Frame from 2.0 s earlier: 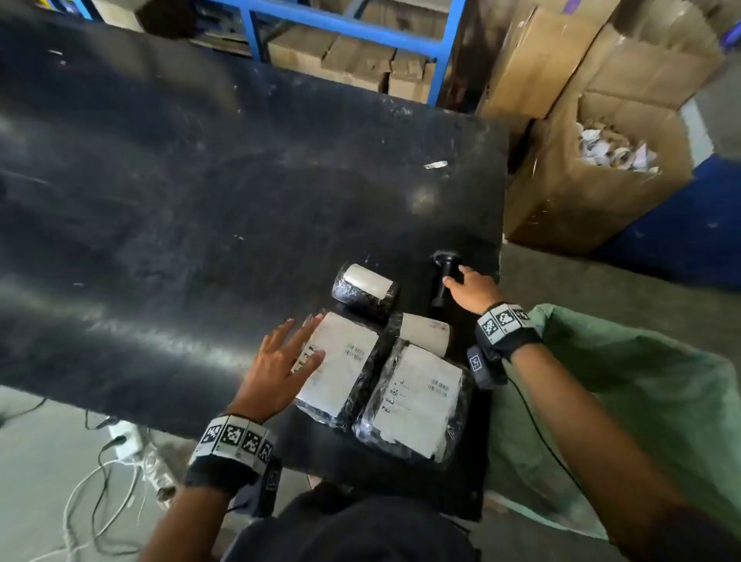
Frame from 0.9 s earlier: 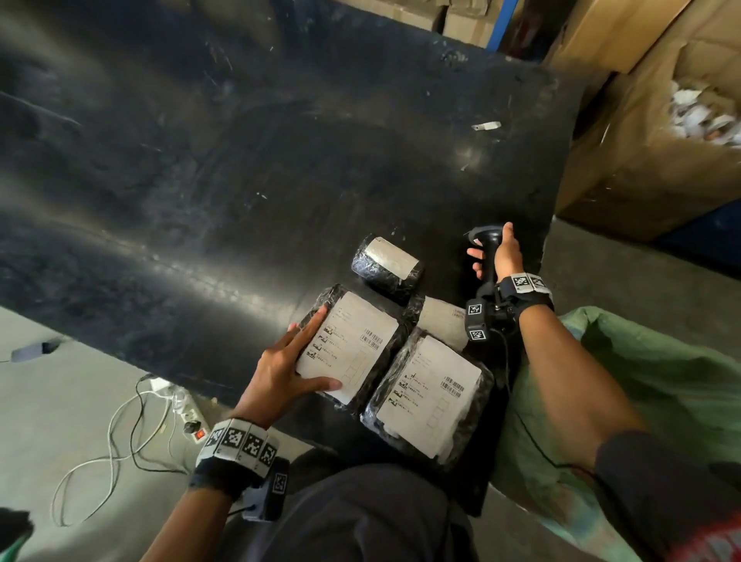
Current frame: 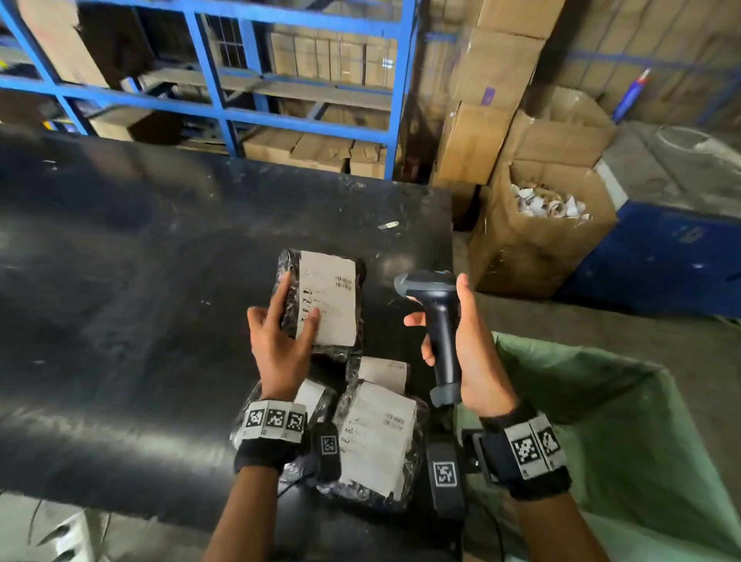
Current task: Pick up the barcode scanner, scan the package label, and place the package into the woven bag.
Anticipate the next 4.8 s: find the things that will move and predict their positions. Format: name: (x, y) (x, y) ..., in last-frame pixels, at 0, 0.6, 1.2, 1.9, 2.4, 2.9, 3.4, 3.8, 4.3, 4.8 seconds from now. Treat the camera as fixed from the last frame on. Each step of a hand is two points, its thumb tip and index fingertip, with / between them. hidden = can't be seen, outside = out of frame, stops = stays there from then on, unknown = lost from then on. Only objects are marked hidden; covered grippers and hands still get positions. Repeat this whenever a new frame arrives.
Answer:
black handheld barcode scanner: (439, 326) (447, 335) (448, 334) (428, 333) (422, 341) (424, 343) (426, 346) stops
flat black-wrapped package with printed white label: (323, 301) (351, 293) (341, 303) (322, 306) (337, 293) (367, 294) (471, 349) (579, 403) (509, 416) (485, 418)
left hand: (318, 310)/(285, 276) (354, 311)/(322, 278) (340, 318)/(309, 286) (314, 322)/(283, 289) (328, 310)/(299, 279) (355, 310)/(325, 278) (449, 361)/(425, 319) (518, 406)/(499, 371) (502, 426)/(492, 383) (496, 425)/(488, 383)
right hand: (459, 277)/(412, 298) (478, 287)/(417, 298) (474, 292)/(436, 293) (432, 305)/(429, 313) (428, 313)/(437, 320) (389, 310)/(399, 275) (493, 373)/(509, 335) (606, 409)/(611, 376) (523, 410)/(526, 397) (498, 424)/(506, 406)

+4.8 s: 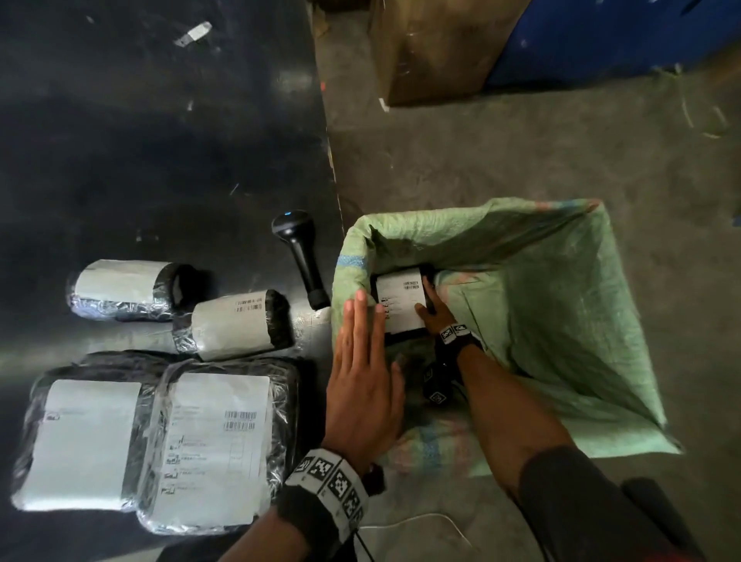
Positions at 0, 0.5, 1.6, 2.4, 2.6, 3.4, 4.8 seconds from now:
black handheld barcode scanner: (301, 255) (301, 255) (295, 244) (280, 231) (275, 240) outside (277, 238)
flat black-wrapped package with printed white label: (219, 445) (219, 445) (219, 445) (228, 442) (228, 447) outside outside
left hand: (393, 363)/(376, 310) (396, 370)/(373, 309) (221, 529)/(152, 435) (218, 489)/(162, 418) (199, 476)/(158, 425) (24, 396)/outside outside
right hand: (415, 305)/(424, 279) (418, 299)/(424, 288) (269, 219)/(292, 207) (250, 184)/(266, 197) (251, 184)/(263, 208) unknown

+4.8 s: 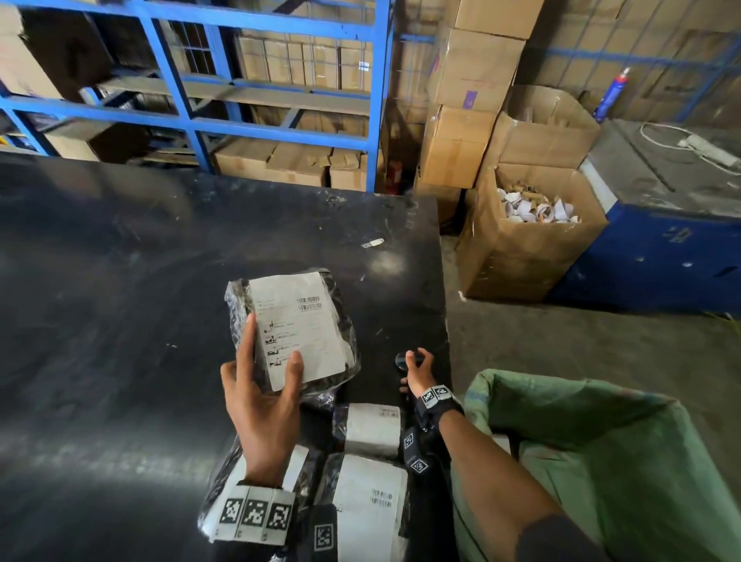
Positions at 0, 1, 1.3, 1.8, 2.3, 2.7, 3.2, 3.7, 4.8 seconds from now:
black handheld barcode scanner: (405, 371) hidden hidden (410, 385) (410, 385) (410, 385) (410, 385) (410, 385) (411, 378)
flat black-wrapped package with printed white label: (294, 331) (390, 350) (467, 389) (613, 474) (564, 472) (559, 470) (557, 470) (551, 480) (557, 473)
left hand: (301, 356)/(252, 320) (382, 371)/(345, 324) (456, 413)/(421, 355) (527, 479)/(494, 432) (504, 485)/(488, 431) (505, 487)/(492, 431) (502, 491)/(492, 430) (513, 496)/(502, 437) (251, 515)/(234, 459)
right hand: (406, 353)/(416, 351) (418, 363)/(432, 317) (497, 408)/(515, 358) (633, 470)/(631, 429) (581, 468)/(580, 442) (578, 472)/(577, 442) (575, 477)/(577, 450) (568, 489)/(573, 458) (405, 362)/(426, 350)

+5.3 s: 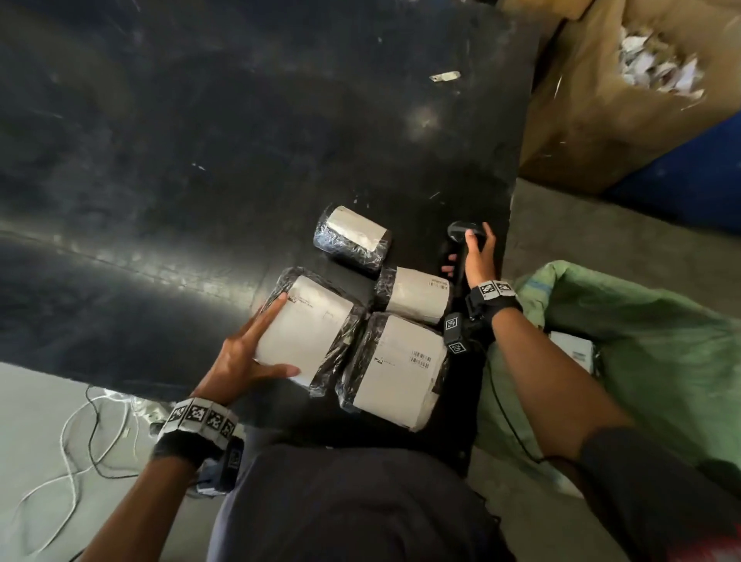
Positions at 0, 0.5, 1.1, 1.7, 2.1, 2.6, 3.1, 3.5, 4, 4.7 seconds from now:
black handheld barcode scanner: (462, 247) (469, 245) (505, 256) (551, 327) (558, 328) (498, 254) (463, 264) hidden hidden (466, 277)
flat black-wrapped package with mostly blank label: (307, 330) (315, 333) (291, 262) (370, 231) (380, 236) (352, 263) (349, 250) (401, 244) (498, 277) (628, 383)
left hand: (301, 371)/(283, 296) (309, 364)/(289, 302) (281, 281)/(244, 232) (378, 256)/(335, 213) (385, 258)/(347, 215) (352, 286)/(311, 244) (352, 275)/(304, 225) (393, 259)/(355, 210) (485, 286)/(458, 230) (575, 384)/(556, 332)
right hand: (467, 231)/(481, 225) (478, 224)/(486, 221) (549, 208)/(526, 194) (634, 289)/(571, 237) (645, 288)/(578, 238) (525, 234)/(522, 226) (483, 251)/(488, 246) (485, 236)/(502, 191) (529, 295)/(561, 246) (651, 376)/(653, 351)

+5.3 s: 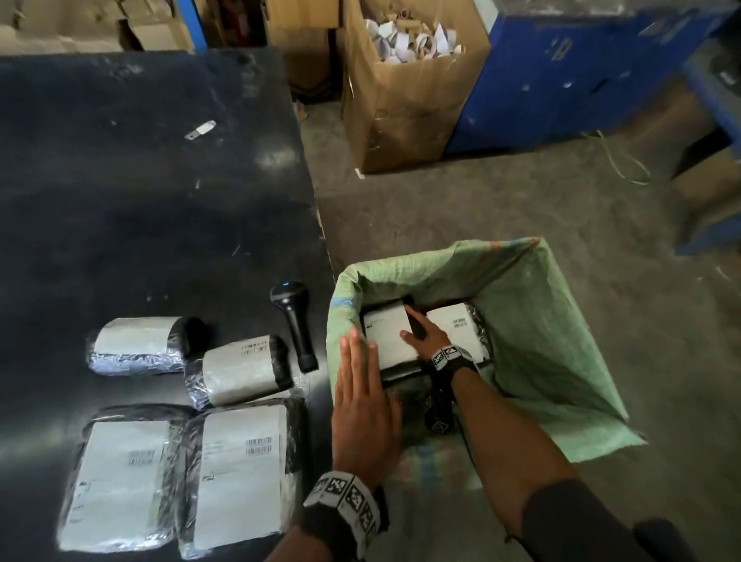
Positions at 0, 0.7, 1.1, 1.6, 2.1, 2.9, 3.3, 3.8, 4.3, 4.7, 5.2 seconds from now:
black handheld barcode scanner: (294, 322) (294, 322) (294, 322) (280, 311) (288, 310) (297, 330) (224, 498) outside (267, 348) (275, 298) (290, 312)
flat black-wrapped package with white barcode label: (241, 475) (241, 475) (241, 475) (241, 475) (241, 480) (219, 475) (72, 448) outside (5, 510) outside (34, 386)
left hand: (386, 397)/(368, 346) (327, 399)/(324, 358) (201, 507)/(162, 448) (236, 531)/(179, 460) (243, 527)/(185, 462) (206, 493)/(152, 456) (105, 463)/outside (60, 481)/outside (55, 509)/outside (37, 486)/outside (59, 402)/outside
right hand: (401, 333)/(406, 308) (404, 274)/(405, 285) (270, 284)/(302, 267) (269, 294)/(286, 278) (278, 286)/(294, 279) (285, 272)/(285, 274) (183, 431)/(179, 380) outside/(114, 438) (248, 310)/(263, 288) (266, 278)/(280, 267) (261, 261)/(285, 241)

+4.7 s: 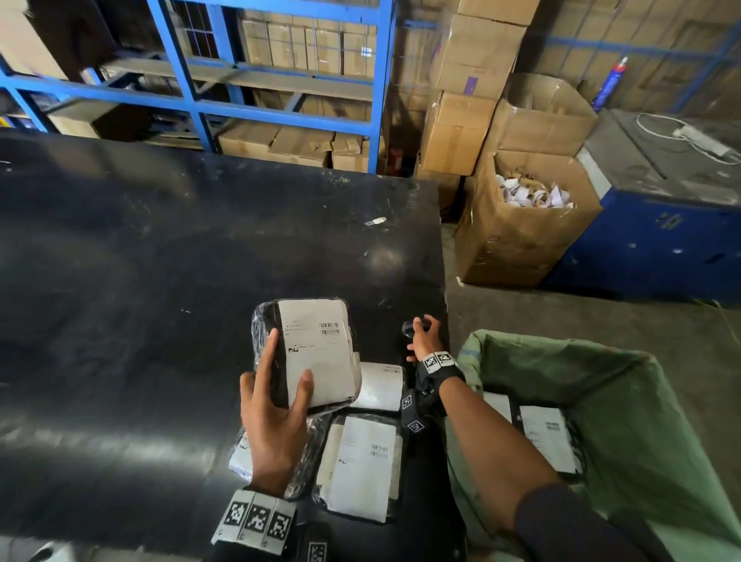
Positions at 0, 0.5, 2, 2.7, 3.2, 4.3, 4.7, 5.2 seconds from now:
black handheld barcode scanner: (411, 338) (413, 355) (413, 355) (413, 355) (413, 355) (411, 348) (417, 351) (424, 332)
flat black-wrapped package with white barcode label: (308, 352) (329, 317) (582, 427) (553, 425) (561, 417) hidden hidden hidden
flat plastic-wrapped package with white barcode label: (255, 457) (255, 457) (255, 457) (255, 457) (255, 457) (284, 435) (291, 428) (270, 423)
left hand: (307, 375)/(271, 335) (323, 336)/(291, 297) (507, 429)/(483, 382) (504, 433)/(487, 386) (464, 408)/(456, 377) (272, 472)/(260, 409) (284, 469)/(269, 399) (260, 423)/(242, 390)
right hand: (414, 320)/(421, 317) (419, 305)/(433, 299) (587, 417)/(586, 399) (554, 431)/(561, 404) (537, 361)/(539, 375) (411, 328)/(416, 326) (417, 325)/(418, 326) (427, 298)/(422, 299)

